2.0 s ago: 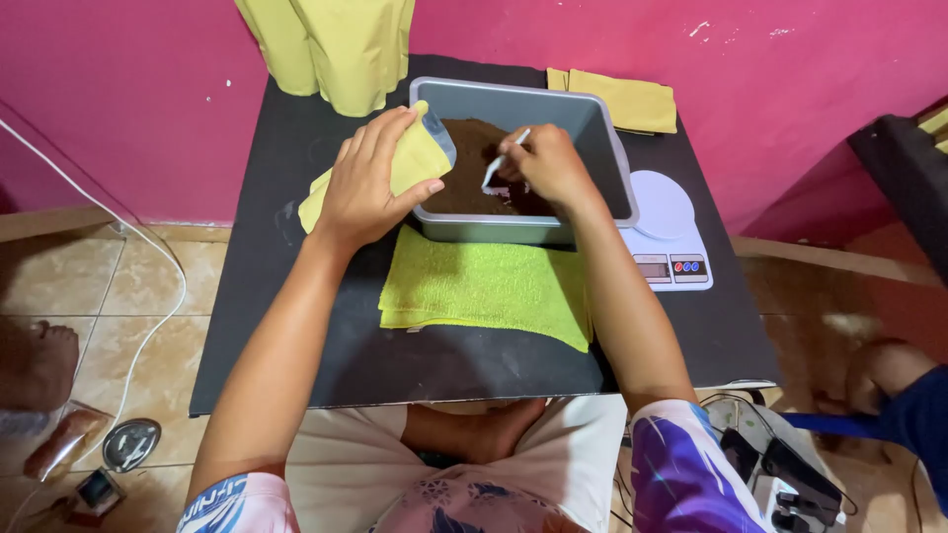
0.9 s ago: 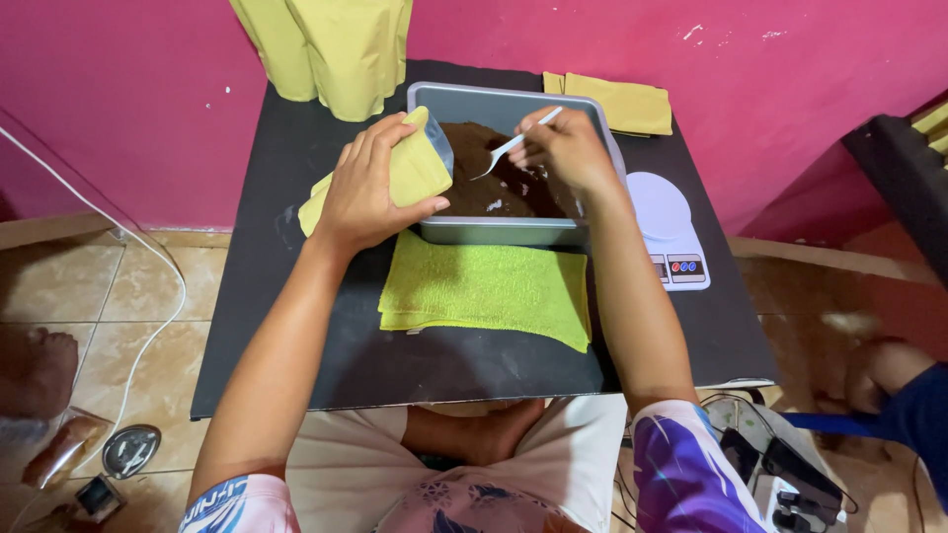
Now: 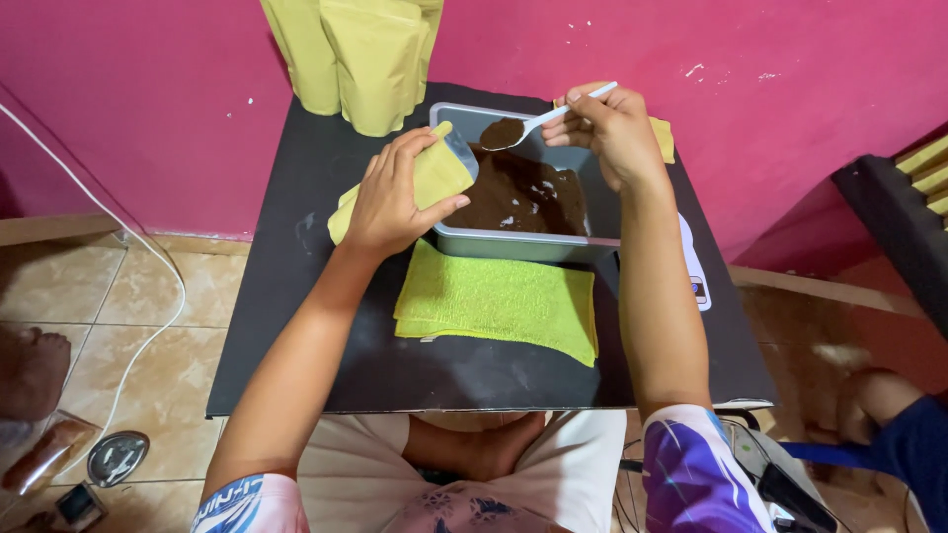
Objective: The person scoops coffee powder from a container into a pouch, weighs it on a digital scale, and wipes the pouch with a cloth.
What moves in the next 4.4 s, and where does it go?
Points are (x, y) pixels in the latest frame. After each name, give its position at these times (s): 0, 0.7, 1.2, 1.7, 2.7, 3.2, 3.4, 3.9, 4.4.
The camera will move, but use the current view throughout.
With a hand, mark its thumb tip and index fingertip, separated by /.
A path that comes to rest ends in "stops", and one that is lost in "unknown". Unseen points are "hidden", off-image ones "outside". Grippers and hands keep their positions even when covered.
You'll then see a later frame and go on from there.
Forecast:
white plastic spoon: (539, 120) (556, 128) (513, 177) (544, 150) (494, 129) (530, 187) (505, 178) (537, 158) (540, 159)
right hand: (575, 96)/(563, 104) (584, 104)/(575, 110) (517, 162)/(513, 167) (570, 127)/(562, 133) (510, 122)/(500, 120) (541, 173)/(536, 177) (508, 169)/(500, 174) (558, 140)/(549, 147) (558, 142)/(550, 149)

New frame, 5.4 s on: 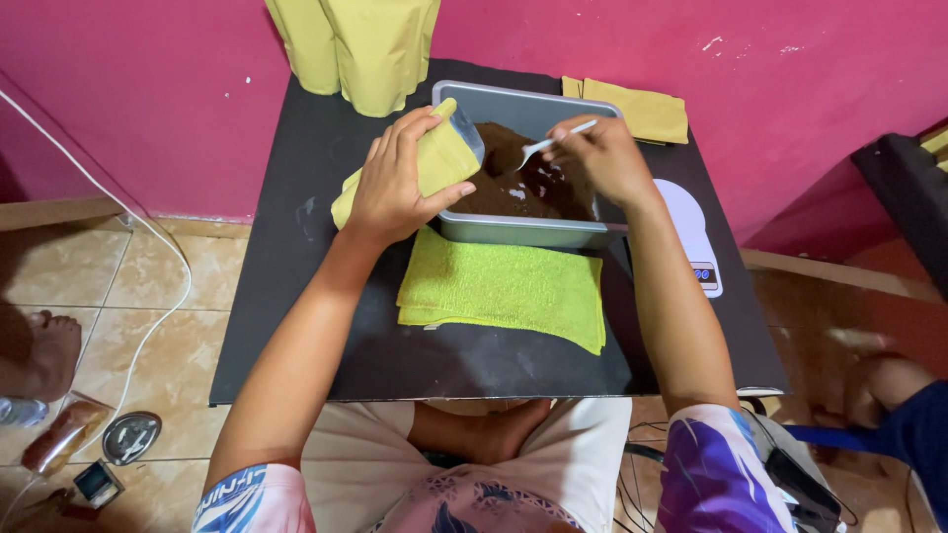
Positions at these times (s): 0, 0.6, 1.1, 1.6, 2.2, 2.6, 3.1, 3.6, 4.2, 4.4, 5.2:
open yellow pouch: (416, 161) (418, 162) (418, 163) (417, 165) (417, 164) (414, 166) (396, 153) (364, 137) (364, 138) (365, 136) (368, 126)
white plastic spoon: (545, 144) (526, 151) (541, 168) (534, 150) (561, 96) (485, 128) (519, 119) (498, 150) (498, 150) (494, 145) (486, 88)
left hand: (476, 193)/(438, 120) (478, 193)/(437, 121) (476, 192)/(437, 122) (476, 193)/(438, 124) (467, 184)/(435, 120) (470, 188)/(433, 122) (445, 162)/(398, 106) (421, 132)/(326, 85) (420, 129)/(318, 85) (420, 130)/(319, 85) (424, 139)/(323, 83)
right hand: (558, 132)/(553, 137) (535, 136)/(532, 139) (551, 149)/(547, 160) (552, 132)/(543, 141) (596, 72)/(580, 82) (480, 136)/(465, 134) (532, 109)/(529, 112) (531, 166)/(560, 133) (524, 173)/(550, 143) (496, 142)/(497, 142) (501, 218)/(515, 177)

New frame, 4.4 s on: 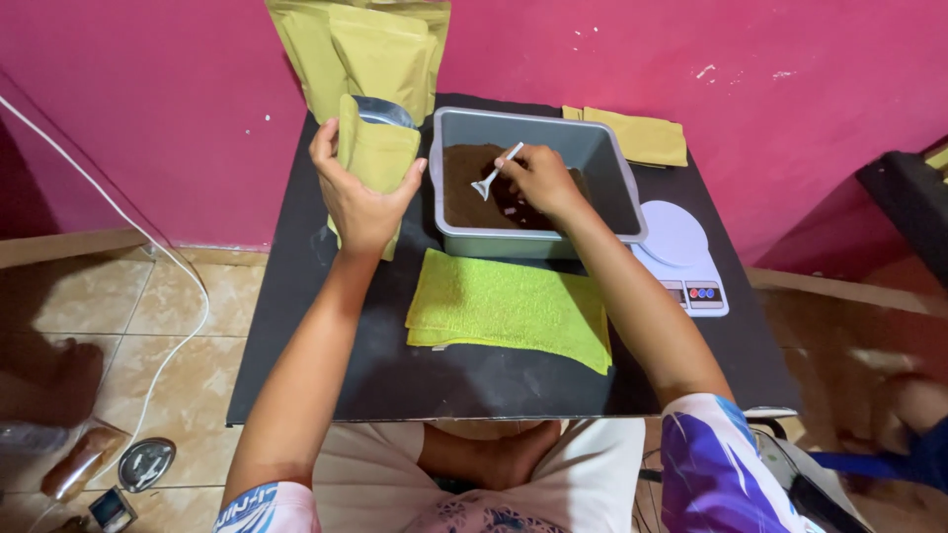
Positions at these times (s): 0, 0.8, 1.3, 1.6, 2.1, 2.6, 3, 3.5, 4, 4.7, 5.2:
open yellow pouch: (375, 166) (378, 156) (371, 160) (389, 160) (490, 250) (524, 205) (540, 209) (545, 229) (548, 225) (545, 225) (559, 215)
white plastic spoon: (496, 172) (488, 120) stops
gray plastic tub of coffee powder: (536, 184) (536, 184) (527, 149) stops
lime green cloth: (508, 308) (508, 308) (508, 308) (508, 308) (517, 324) (529, 289) (537, 288) stops
left hand: (427, 159)/(333, 120) (430, 168)/(337, 118) (413, 164)/(327, 120) (438, 164)/(334, 126) (516, 307)/(438, 220) (519, 280)/(489, 207) (482, 245)/(488, 239) (490, 273)/(489, 263) (491, 269)/(491, 262) (516, 294)/(504, 254) (499, 259)/(503, 250)
right hand: (499, 168)/(500, 169) (504, 240)/(517, 202) (507, 196)/(514, 181) (515, 271)/(529, 222) (509, 325)/(515, 274) (540, 273)/(541, 252) (548, 257)/(552, 269) (559, 280)/(565, 274) (578, 269)/(574, 253) (610, 209)/(620, 180) (559, 262)/(559, 253)

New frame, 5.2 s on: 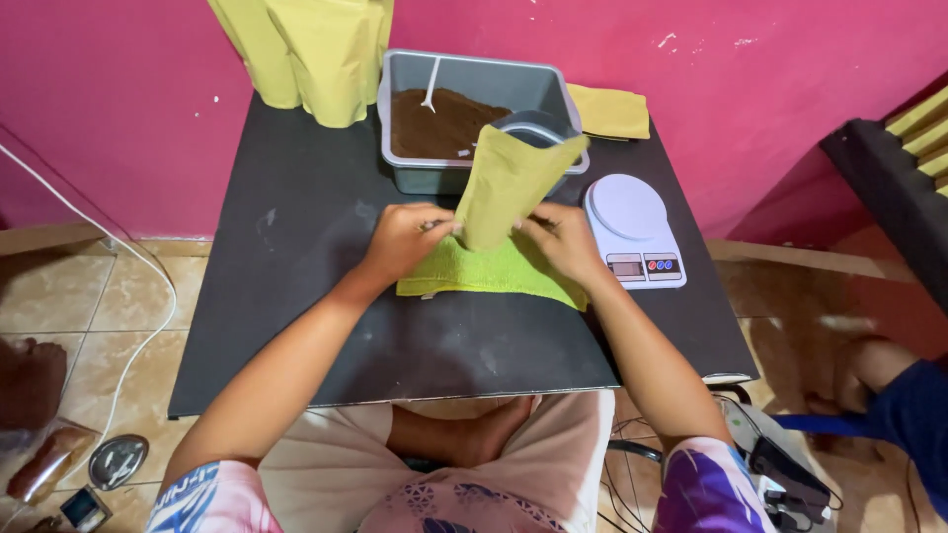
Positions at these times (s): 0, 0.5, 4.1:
open yellow pouch: (511, 181) (497, 199) (516, 202)
left hand: (454, 229)/(457, 219) (452, 254)/(451, 236) outside
right hand: (515, 229)/(515, 220) (517, 254)/(518, 242) (710, 310)/(753, 270)

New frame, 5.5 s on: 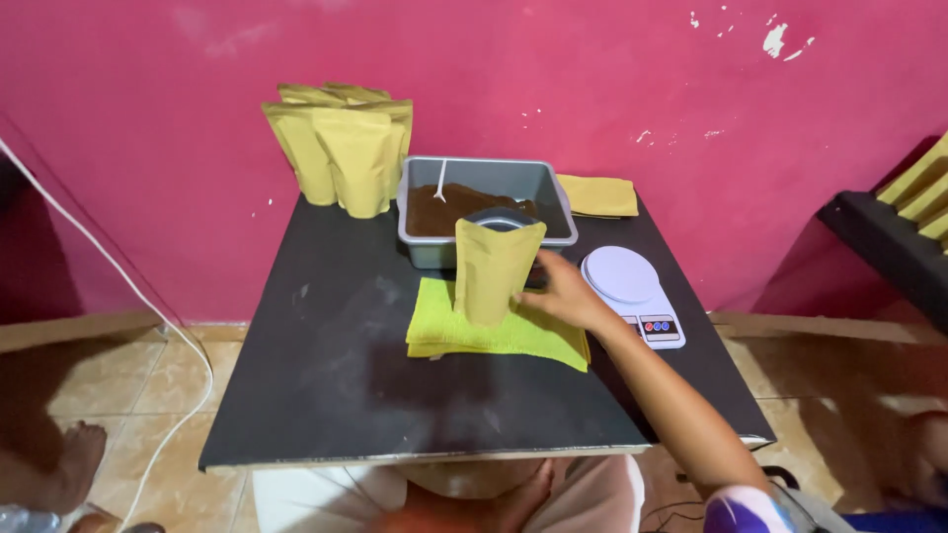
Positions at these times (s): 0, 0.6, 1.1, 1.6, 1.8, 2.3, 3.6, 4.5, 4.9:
open yellow pouch: (493, 269) (498, 247) (494, 270) (534, 211) (491, 261) (488, 266) (484, 269) (542, 211) (496, 264)
left hand: outside/(478, 521) (461, 307)/(457, 287) (451, 334)/(449, 293) (448, 333)/(448, 278) (445, 332)/(444, 272) (474, 347)/(456, 291) (460, 248)/(460, 217) (429, 281)/(416, 256) (453, 314)/(454, 281)
right hand: (522, 302)/(523, 262) (490, 305)/(497, 270) (485, 329)/(491, 293) (490, 283)/(506, 242) (486, 318)/(495, 281) (503, 331)/(498, 286) (485, 331)/(481, 293) (498, 283)/(510, 241) (489, 329)/(494, 295)

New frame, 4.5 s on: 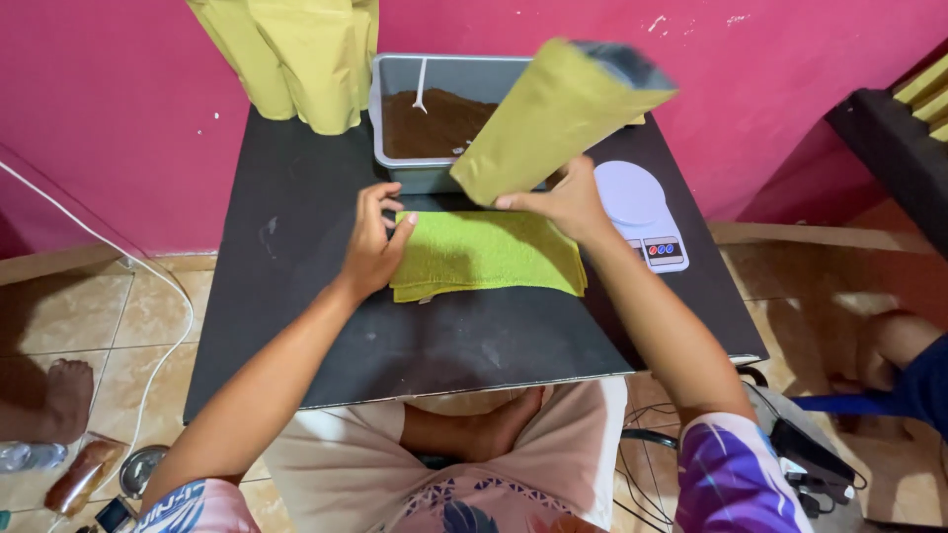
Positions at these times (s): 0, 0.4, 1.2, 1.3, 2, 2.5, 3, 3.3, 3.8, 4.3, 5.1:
open yellow pouch: (555, 123) (494, 192) (442, 217) (435, 216) (476, 215) (554, 127) (477, 192) (496, 166) (488, 190) (498, 162) (487, 192)
left hand: (413, 212)/(396, 182) (443, 249)/(443, 210) (474, 279)/(449, 215) (468, 275)/(449, 230) (470, 272)/(455, 209) (452, 283)/(444, 222) (447, 274)/(439, 220) (442, 276)/(441, 214) (446, 264)/(442, 207) (442, 260)/(439, 208) (440, 248)/(444, 224)
right hand: (496, 212)/(509, 160) (485, 264)/(489, 223) (472, 275)/(469, 234) (476, 261)/(480, 219) (478, 271)/(478, 233) (494, 212)/(512, 166) (481, 264)/(483, 221) (485, 237)/(492, 203) (490, 253)/(493, 219) (488, 235)/(497, 195) (502, 251)/(507, 217)

